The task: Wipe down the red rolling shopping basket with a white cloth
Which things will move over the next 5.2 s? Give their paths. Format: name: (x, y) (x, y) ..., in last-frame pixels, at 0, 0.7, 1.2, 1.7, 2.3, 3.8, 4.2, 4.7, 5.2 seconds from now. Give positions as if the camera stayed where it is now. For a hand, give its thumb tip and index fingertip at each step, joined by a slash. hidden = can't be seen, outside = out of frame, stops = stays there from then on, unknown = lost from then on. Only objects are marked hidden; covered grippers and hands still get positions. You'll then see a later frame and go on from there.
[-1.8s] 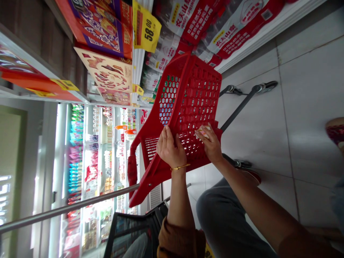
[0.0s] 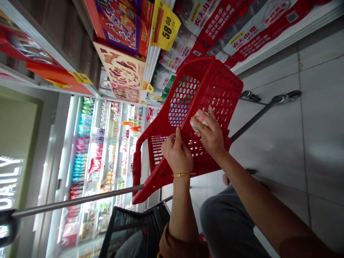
white cloth: (198, 122) (188, 125) (199, 112) (191, 126) (195, 120) (211, 135) (197, 132) (200, 131) (214, 135)
left hand: (180, 142)/(177, 127) (185, 139)/(181, 127) (183, 140)/(181, 129) (182, 142)/(178, 129) (184, 140)/(184, 128) (187, 133)/(183, 122) (187, 131)/(182, 120) (188, 131)/(183, 121) (187, 137)/(183, 122)
right hand: (199, 127)/(193, 119) (188, 132)/(182, 126) (197, 119)/(190, 109) (192, 132)/(186, 122) (196, 126)/(190, 117) (210, 141)/(204, 134) (199, 139)/(194, 130) (197, 137)/(192, 130) (211, 138)/(207, 132)

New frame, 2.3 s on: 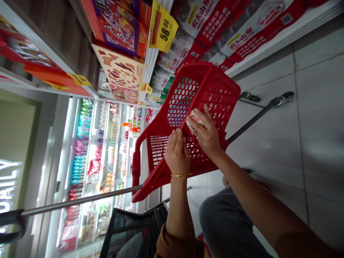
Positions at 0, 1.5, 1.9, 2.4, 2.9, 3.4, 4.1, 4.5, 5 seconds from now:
white cloth: (193, 120) (209, 135) (195, 132) (198, 131) (212, 134) (209, 134) (208, 131) (217, 134) (193, 119)
left hand: (183, 140)/(183, 128) (186, 133)/(181, 122) (185, 131)/(181, 121) (187, 132)/(181, 121) (185, 137)/(181, 123) stops
right hand: (194, 126)/(188, 117) (208, 141)/(203, 134) (197, 139)/(193, 130) (195, 137)/(191, 130) (209, 138)/(205, 132) (207, 140)/(203, 131) (205, 137)/(201, 130) (213, 139)/(211, 131) (188, 128)/(182, 119)

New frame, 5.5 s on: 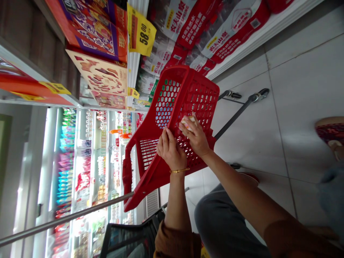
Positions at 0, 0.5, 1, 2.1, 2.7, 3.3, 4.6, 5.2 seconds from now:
white cloth: (187, 124) (200, 127) (208, 130) (197, 128) (179, 118) (197, 132) (180, 119) (192, 123)
right hand: (185, 132)/(181, 125) (197, 133)/(194, 125) (207, 133)/(202, 126) (197, 132)/(193, 123) (178, 127)/(169, 120) (194, 138)/(189, 131) (175, 129)/(168, 121) (189, 131)/(182, 125)

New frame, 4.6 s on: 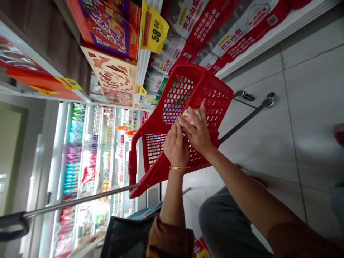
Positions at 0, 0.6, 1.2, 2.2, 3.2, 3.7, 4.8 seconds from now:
red rolling shopping basket: (181, 122) (180, 124) (178, 125) (170, 132) (170, 127) stops
white cloth: (189, 117) (201, 122) (213, 129) (195, 112) (210, 125) (188, 112) (195, 97)
left hand: (182, 136)/(179, 121) (182, 136)/(180, 121) (183, 135)/(179, 119) (182, 131)/(179, 117) (181, 128)/(176, 118) (181, 128)/(177, 113) (184, 125)/(176, 112)
right hand: (183, 127)/(178, 117) (197, 130)/(190, 123) (213, 133)/(207, 126) (195, 118)/(186, 110) (210, 128)/(207, 119) (186, 122)/(178, 114) (196, 104)/(190, 91)

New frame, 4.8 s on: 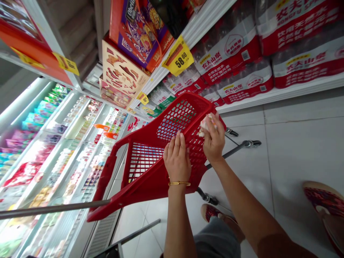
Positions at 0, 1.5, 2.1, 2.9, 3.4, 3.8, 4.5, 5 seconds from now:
white cloth: (206, 125) (203, 132) (197, 143) (216, 129) (200, 151) (201, 146) (213, 136) (209, 151)
right hand: (204, 132)/(204, 119) (201, 140)/(198, 131) (193, 149)/(188, 144) (213, 134)/(212, 124) (197, 156)/(193, 149) (199, 151)/(193, 147) (209, 140)/(206, 133) (202, 155)/(208, 147)

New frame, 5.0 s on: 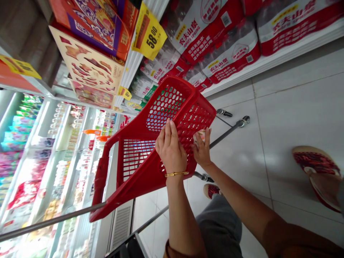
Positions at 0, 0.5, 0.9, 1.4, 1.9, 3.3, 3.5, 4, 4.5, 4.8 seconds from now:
red rolling shopping basket: (161, 138) (161, 139) (161, 140) (161, 142) (160, 143) (155, 148) (151, 151) (141, 165) (138, 171) (138, 171)
white cloth: (200, 137) (202, 129) (208, 125) (195, 113) (203, 120) (189, 101) (191, 106) (187, 126) (180, 140) (176, 147)
left hand: (175, 140)/(172, 120) (176, 140)/(173, 119) (176, 140)/(174, 120) (177, 141)/(174, 120) (177, 141)/(174, 120) (182, 136)/(175, 123) (180, 139)/(175, 128) (175, 149)/(170, 137) (173, 155)/(167, 142) (171, 155)/(169, 144)
right hand: (194, 142)/(198, 133) (202, 134)/(199, 125) (207, 131)/(207, 119) (189, 119)/(182, 110) (199, 127)/(194, 119) (186, 109)/(180, 106) (186, 115)/(180, 112) (182, 132)/(179, 126) (177, 145)/(173, 138) (174, 153)/(169, 146)

